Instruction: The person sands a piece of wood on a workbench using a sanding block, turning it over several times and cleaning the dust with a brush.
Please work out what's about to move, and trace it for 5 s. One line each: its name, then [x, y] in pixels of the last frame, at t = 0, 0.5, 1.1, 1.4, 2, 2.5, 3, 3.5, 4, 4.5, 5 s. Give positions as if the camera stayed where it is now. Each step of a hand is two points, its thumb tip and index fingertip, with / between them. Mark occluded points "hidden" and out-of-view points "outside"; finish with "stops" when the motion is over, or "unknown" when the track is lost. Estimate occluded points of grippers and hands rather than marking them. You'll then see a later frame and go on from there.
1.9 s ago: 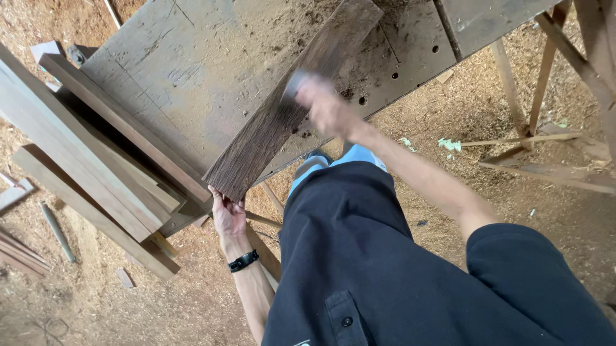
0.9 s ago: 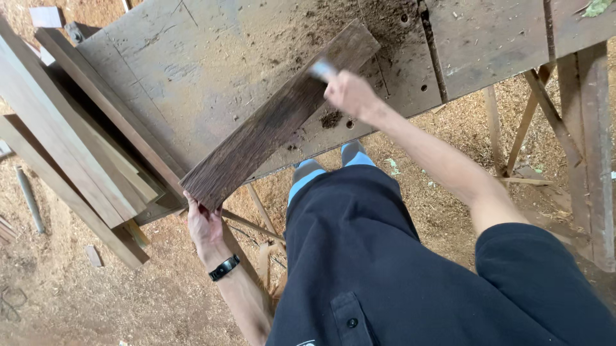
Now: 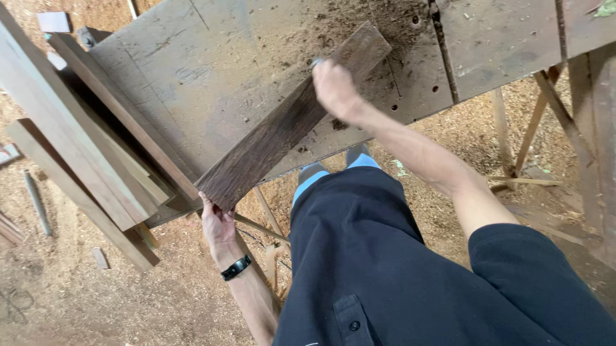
dark brown wooden plank: [292, 115] [293, 117] [293, 117] [293, 117] [292, 119] [301, 108] [298, 102] [287, 107] [286, 100] [280, 105] [276, 108]
flat sanding pad: [318, 64] [323, 76] [333, 59] [351, 49] [380, 57] [408, 99] [384, 78] [360, 45] [359, 68] [357, 37] [339, 46]
left hand: [199, 197]/[215, 192] [200, 198]/[216, 192] [199, 198]/[214, 191] [200, 197]/[215, 191] [206, 191]/[215, 190] [224, 188]/[233, 188] [233, 177]/[244, 182] [251, 187]/[216, 178] [230, 146]/[234, 128] [232, 143]/[233, 119] [254, 154]/[238, 129]
right hand: [322, 71]/[323, 72] [331, 77]/[333, 79] [349, 63]/[346, 66] [365, 50]/[367, 53] [383, 71]/[385, 81] [411, 103]/[410, 104] [390, 82]/[395, 75] [367, 45]/[370, 38] [366, 70]/[372, 65] [352, 63]/[343, 45] [340, 69]/[337, 51]

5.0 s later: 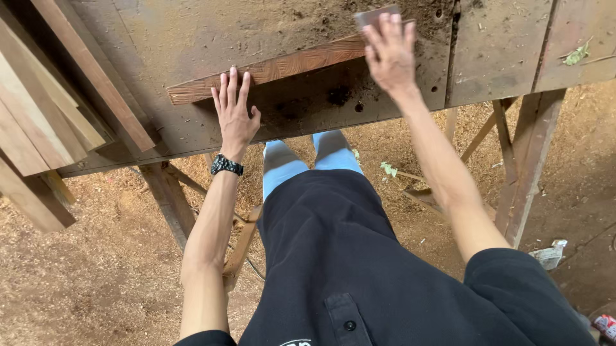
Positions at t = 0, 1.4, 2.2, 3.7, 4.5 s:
flat sanding pad: [376, 21] [396, 16] [334, 35] [411, 23] [311, 42]
left hand: [251, 109]/[247, 73] [257, 112]/[255, 73] [255, 111]/[255, 73] [257, 115]/[251, 76] [230, 128]/[220, 94]
right hand: [370, 45]/[371, 26] [394, 25]/[391, 18] [320, 61]/[321, 37] [389, 41]/[397, 17] [301, 54]/[298, 48]

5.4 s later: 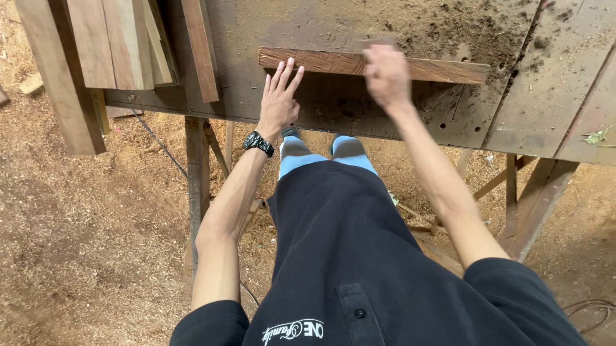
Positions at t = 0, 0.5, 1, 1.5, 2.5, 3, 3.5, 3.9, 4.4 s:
dark brown wooden plank: [372, 65] [374, 69] [379, 68] [385, 73] [375, 67] [373, 69] [374, 73] [370, 74] [375, 69]
flat sanding pad: [381, 49] [337, 49] [450, 58] [492, 71] [372, 62] [418, 65] [423, 62] [302, 53] [324, 45]
left hand: [290, 103]/[303, 66] [292, 100]/[300, 62] [299, 103]/[299, 63] [301, 104]/[299, 64] [301, 104]/[295, 63] [295, 105]/[296, 65] [292, 109]/[296, 71] [291, 108]/[293, 74] [273, 138]/[277, 126]
right hand: [375, 63]/[368, 54] [334, 73]/[333, 53] [430, 77]/[438, 58] [472, 84]/[478, 69] [365, 88]/[367, 68] [398, 82]/[409, 64] [409, 80]/[415, 64] [297, 76]/[294, 59] [315, 70]/[319, 50]

